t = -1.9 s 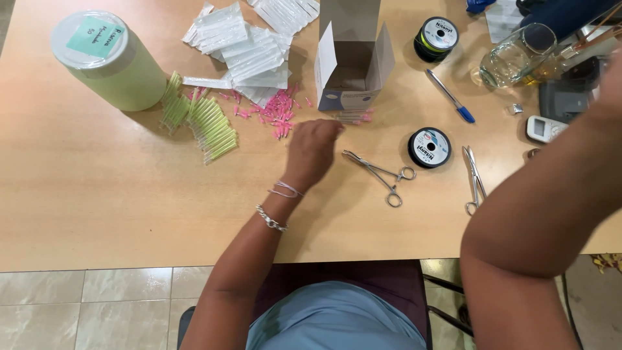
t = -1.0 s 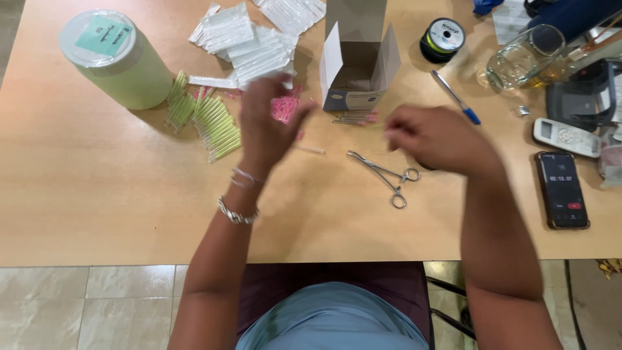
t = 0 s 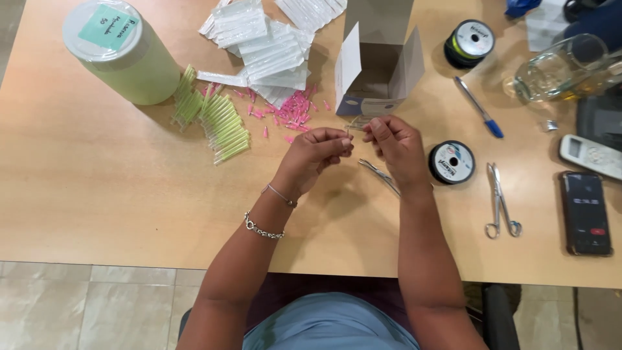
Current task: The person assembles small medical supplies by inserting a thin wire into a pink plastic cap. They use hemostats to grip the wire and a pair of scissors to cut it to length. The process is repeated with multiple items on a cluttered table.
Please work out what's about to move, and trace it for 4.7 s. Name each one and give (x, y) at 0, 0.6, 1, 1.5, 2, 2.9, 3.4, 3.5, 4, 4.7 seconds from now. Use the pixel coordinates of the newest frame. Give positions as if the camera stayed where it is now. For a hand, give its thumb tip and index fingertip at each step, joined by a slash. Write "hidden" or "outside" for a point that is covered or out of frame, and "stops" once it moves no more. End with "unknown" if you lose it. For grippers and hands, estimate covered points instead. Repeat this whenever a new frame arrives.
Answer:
curved steel hemostat: (381, 175) (381, 175) (381, 175) (381, 175) (381, 175) (381, 175) (381, 175) (381, 175) (381, 175) (420, 194)
thin metal needle: (348, 138) (357, 154) (356, 151) (353, 151) (351, 150) (348, 150) (350, 151) (350, 151) (344, 145) (352, 148)
thin yellow nylon thread: (358, 120) hidden hidden hidden (354, 113) (321, 114) (332, 121) (335, 123) (346, 131) (357, 129)
left hand: (350, 144)/(349, 137) (355, 156)/(356, 148) (353, 154)/(355, 145) (352, 155)/(355, 146) (350, 153)/(352, 146) (350, 154)/(352, 148) (348, 156)/(354, 150) (348, 157)/(354, 149) (343, 148)/(349, 142) (350, 152)/(355, 143)
right hand: (376, 119)/(367, 127) (366, 135)/(364, 136) (362, 133)/(364, 136) (361, 134)/(363, 138) (361, 135)/(362, 137) (359, 137)/(357, 135) (358, 139)/(357, 138) (358, 138)/(357, 139) (405, 192)/(407, 169) (399, 222)/(423, 206)

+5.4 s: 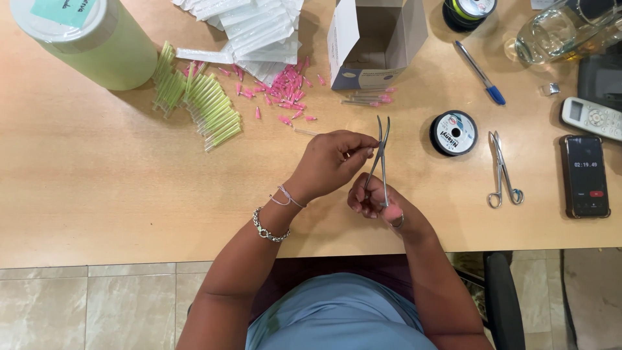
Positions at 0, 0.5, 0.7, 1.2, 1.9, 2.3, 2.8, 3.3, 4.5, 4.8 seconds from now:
thin yellow nylon thread: (380, 133) (391, 151) (395, 158) (395, 159) (395, 159) (394, 159) (395, 157) (396, 155) hidden hidden
right hand: (407, 214)/(356, 196) (404, 218)/(361, 199) (395, 216)/(361, 200) (390, 216)/(365, 203) (396, 216)/(361, 203) (390, 209)/(363, 202) (406, 223)/(357, 204) (399, 215)/(364, 205) (401, 221)/(355, 201) (399, 226)/(353, 198)

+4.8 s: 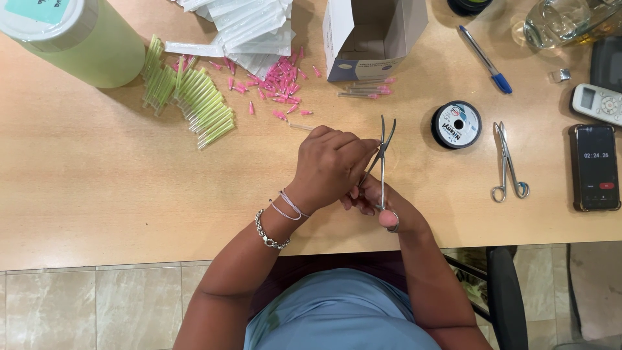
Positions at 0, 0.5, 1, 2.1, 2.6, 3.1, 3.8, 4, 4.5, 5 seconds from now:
curved steel hemostat: (380, 159) (380, 160) (378, 159) (379, 159) (378, 159) (378, 161) (419, 156) (415, 151) (440, 157) (440, 157)
thin metal needle: (378, 144) (378, 145) (375, 142) (377, 140) (376, 141) (375, 141) (348, 119) (349, 121) (358, 139) (356, 137)
thin yellow nylon thread: hidden (398, 151) hidden hidden hidden hidden (349, 92) (353, 89) (367, 99) (380, 109)
left hand: (369, 145)/(374, 144) (368, 146)/(373, 145) (366, 143)/(372, 144) (365, 144)/(373, 144) (366, 145)/(373, 144) (368, 145)/(372, 144) (348, 126)/(348, 116) (348, 129)/(347, 116) (357, 144)/(355, 136) (356, 143)/(354, 136)
right hand: (399, 224)/(353, 195) (399, 225)/(356, 199) (397, 218)/(364, 202) (395, 212)/(363, 202) (387, 210)/(363, 203) (385, 213)/(355, 198) (419, 191)/(448, 161) (422, 189)/(445, 149) (361, 118)/(361, 118) (360, 123)/(363, 122)

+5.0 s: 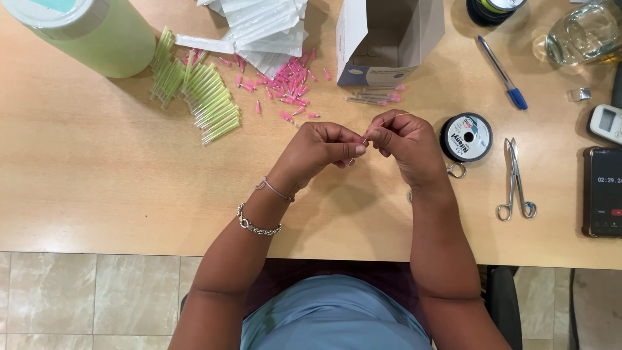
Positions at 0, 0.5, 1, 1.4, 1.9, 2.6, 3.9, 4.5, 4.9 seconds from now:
steel scissors: (514, 179) (514, 179) (514, 179) (514, 179) (532, 186) (529, 184) (374, 179) (514, 174) (507, 172)
thin metal needle: (364, 144) (364, 146) (364, 145) (338, 120) (344, 119) (358, 130) (345, 124) (362, 144) (366, 154)
thin yellow nylon thread: (392, 117) (378, 121) (378, 124) hidden hidden hidden (326, 95) (353, 108) (370, 116)
left hand: (364, 150)/(362, 143) (363, 150)/(361, 143) (362, 151)/(362, 142) (331, 114)/(329, 109) (341, 117)/(339, 111) (356, 128)/(355, 124) (341, 119)/(341, 119) (360, 136)/(362, 130) (366, 144)/(369, 138)
right hand: (370, 129)/(373, 128) (375, 122)/(374, 121) (367, 132)/(368, 132) (494, 182)/(500, 173) (509, 208)/(530, 198) (493, 202)/(507, 192) (344, 204)/(352, 202) (495, 200)/(529, 187) (489, 206)/(525, 188)

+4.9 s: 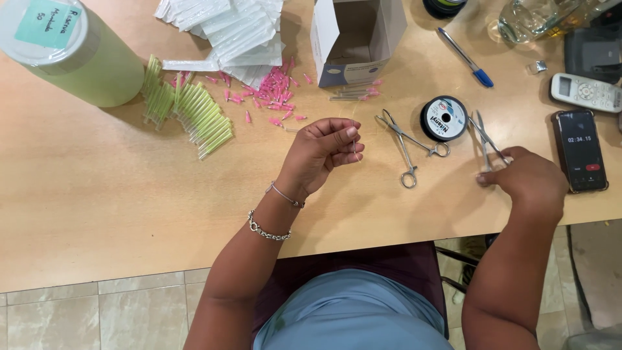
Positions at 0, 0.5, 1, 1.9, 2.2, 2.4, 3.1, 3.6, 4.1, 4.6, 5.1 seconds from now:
curved steel hemostat: (407, 142) (407, 142) (407, 142) (407, 142) (407, 142) (407, 142) (407, 142) (407, 142) (407, 142) (407, 142) (424, 152)
thin metal needle: (355, 142) (352, 144) (354, 147) (357, 142) (357, 142) (358, 140) (358, 139) (356, 142) (362, 139) (353, 128) (353, 126)
thin yellow nylon thread: (354, 107) (357, 110) (360, 112) (364, 113) (366, 111) (373, 103) (366, 116) (337, 106) (370, 119) (354, 110) (360, 96)
left hand: (353, 133)/(355, 128) (353, 133)/(354, 131) (354, 134)/(354, 133) (358, 140)/(358, 139) (360, 141)/(358, 140) (359, 141)/(358, 139) (358, 143)/(358, 139) (356, 140)/(357, 138) (360, 143)/(360, 142) (352, 134)/(352, 128) (352, 132)/(352, 127)
right hand: (477, 178)/(506, 157) (369, 118)/(361, 114) (360, 115)/(358, 118) (365, 107)/(364, 110) (366, 108)/(365, 110) (371, 103)/(361, 106) (369, 110)/(363, 115) (361, 124)/(357, 122) (362, 129)/(362, 131) (419, 178)/(430, 150) (417, 182)/(434, 158)

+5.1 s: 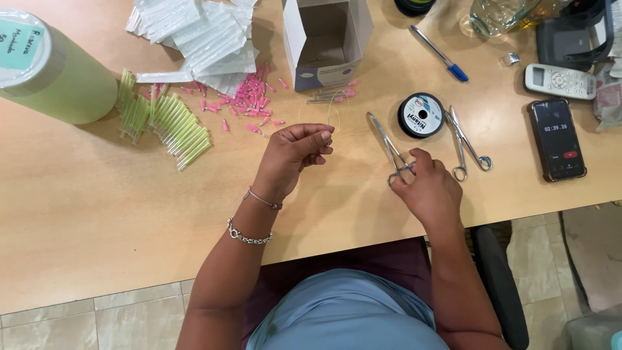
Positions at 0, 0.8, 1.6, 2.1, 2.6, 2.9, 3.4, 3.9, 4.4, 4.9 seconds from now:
curved steel hemostat: (393, 152) (348, 153) (346, 153) (348, 155) (349, 155) (350, 155) (352, 157) (349, 154) stops
thin metal needle: (328, 129) (347, 139) (347, 140) (349, 141) (349, 141) (348, 139) (342, 134) (346, 138) stops
thin yellow nylon thread: (333, 99) (324, 113) hidden hidden hidden hidden (356, 121) (369, 127) (370, 132) (371, 132)
left hand: (328, 135)/(328, 130) (343, 147)/(343, 137) (339, 151)/(345, 137) stops
right hand: (398, 180)/(415, 155) (367, 208)/(334, 194) (386, 205)/(340, 197) (382, 203)/(344, 202) (381, 203)/(347, 207) (357, 199)/(354, 212) (384, 203)/(337, 206) (393, 193)/(337, 204) (384, 191)/(343, 207) (376, 184)/(350, 205)

